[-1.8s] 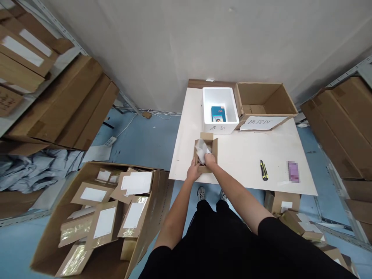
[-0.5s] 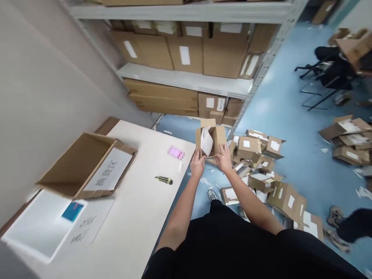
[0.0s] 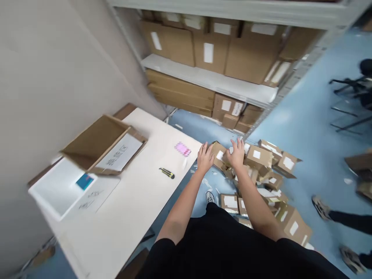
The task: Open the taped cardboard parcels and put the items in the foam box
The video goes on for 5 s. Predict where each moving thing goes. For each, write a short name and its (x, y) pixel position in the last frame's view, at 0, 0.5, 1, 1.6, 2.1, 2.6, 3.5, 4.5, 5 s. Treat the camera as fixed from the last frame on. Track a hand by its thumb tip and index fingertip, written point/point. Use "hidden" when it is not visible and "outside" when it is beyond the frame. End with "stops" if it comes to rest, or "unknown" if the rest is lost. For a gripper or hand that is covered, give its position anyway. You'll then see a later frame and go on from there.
small taped cardboard parcel with white label: outside outside outside outside outside outside (114, 217) (132, 199) (131, 202)
left hand: (212, 155)/(213, 145) (139, 187)/(131, 179) outside outside outside outside (122, 235)/(114, 225) (130, 211)/(130, 201) (138, 210)/(129, 202)
right hand: (228, 150)/(230, 141) (155, 172)/(149, 161) outside outside outside outside (133, 218)/(127, 213) (143, 208)/(139, 199) unknown

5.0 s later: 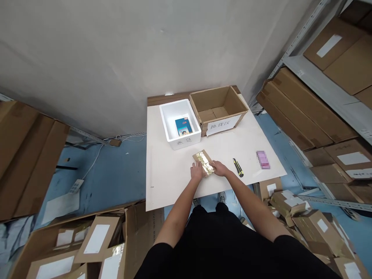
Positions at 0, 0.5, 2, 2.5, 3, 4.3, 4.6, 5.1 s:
small taped cardboard parcel with white label: (204, 163) (208, 162) (206, 164) (209, 164) (210, 170) (210, 167) (210, 167) (213, 167)
yellow and black utility knife: (238, 167) (238, 166) (208, 164) (229, 176) (221, 158) (226, 171) (232, 169) (218, 152)
left hand: (206, 174)/(202, 161) (207, 173)/(200, 159) (213, 175)/(204, 160) (213, 173)/(204, 159) (215, 175)/(206, 170) (213, 174)/(211, 164) (213, 170)/(210, 162) (206, 176)/(204, 170)

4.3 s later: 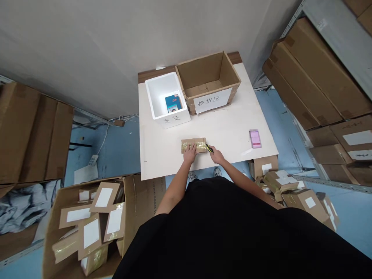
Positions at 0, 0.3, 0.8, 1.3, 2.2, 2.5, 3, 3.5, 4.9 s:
small taped cardboard parcel with white label: (194, 146) (193, 145) (197, 146) (197, 146) (191, 145) (191, 144) (195, 144) (198, 150) (179, 148)
yellow and black utility knife: (210, 150) (215, 148) (204, 131) (209, 145) (206, 142) (208, 142) (208, 142) (210, 137) (180, 141)
left hand: (198, 152)/(197, 143) (198, 149)/(196, 141) (191, 154)/(190, 148) (195, 156)/(202, 146) (196, 150)/(193, 144) (197, 150)/(193, 144) (191, 145)/(188, 139) (193, 154)/(193, 154) (182, 157)/(176, 143)
right hand: (211, 153)/(209, 147) (214, 151)/(215, 144) (199, 136)/(208, 130) (204, 149)/(211, 140) (208, 144)/(205, 138) (209, 146)/(206, 140) (202, 147)/(210, 139) (206, 139)/(207, 141) (180, 144)/(179, 138)

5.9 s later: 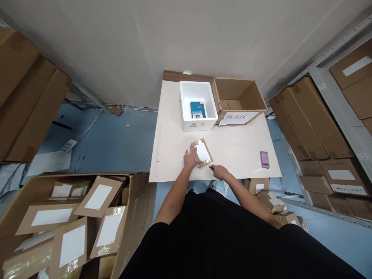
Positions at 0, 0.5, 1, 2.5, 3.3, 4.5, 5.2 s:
small taped cardboard parcel with white label: (202, 153) (207, 154) (210, 155) (213, 155) stops
yellow and black utility knife: (213, 169) (223, 151) (226, 152) (224, 147) (228, 143) (238, 162) (234, 157)
left hand: (202, 161)/(196, 147) (211, 164)/(204, 155) (211, 160)/(210, 155) (211, 160)/(205, 154) (218, 164)/(214, 155) (217, 162)/(215, 155) (212, 157)/(210, 149)
right hand: (215, 174)/(210, 168) (217, 154)/(224, 149) (229, 153)/(228, 148) (219, 149)/(227, 145) (226, 149)/(230, 140) (240, 161)/(239, 164) (220, 157)/(222, 155)

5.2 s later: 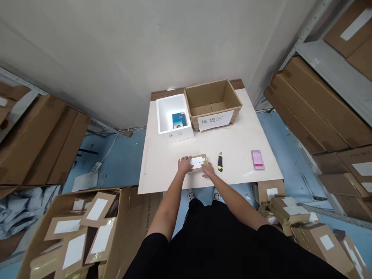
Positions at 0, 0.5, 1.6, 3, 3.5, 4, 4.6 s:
small taped cardboard parcel with white label: (198, 163) (188, 163) (188, 164) (182, 164) (166, 163) stops
translucent white wrapping sheet: hidden hidden (187, 163) (181, 162) (191, 158) (191, 157) (200, 158)
left hand: (192, 165)/(191, 157) (185, 166)/(181, 164) (183, 172)/(185, 173) (175, 176)/(177, 176) (163, 176)/(164, 167) (186, 170)/(187, 165) (186, 167)/(185, 163)

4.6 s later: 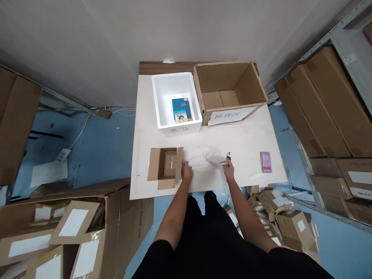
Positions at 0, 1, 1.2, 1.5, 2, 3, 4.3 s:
small flat peach-colored packet: hidden (193, 154) (195, 153) (195, 152) (197, 156) (226, 148) (227, 139)
left hand: (189, 168)/(188, 163) (189, 167)/(189, 164) (189, 168)/(188, 164) (191, 160)/(189, 153) (194, 159)/(193, 158) (218, 161)/(212, 147) (228, 155)/(218, 134)
right hand: (224, 163)/(224, 158) (218, 160)/(217, 160) (223, 161)/(223, 160) (210, 167)/(208, 156) (205, 169)/(203, 157) (236, 165)/(232, 138) (236, 153)/(232, 135)

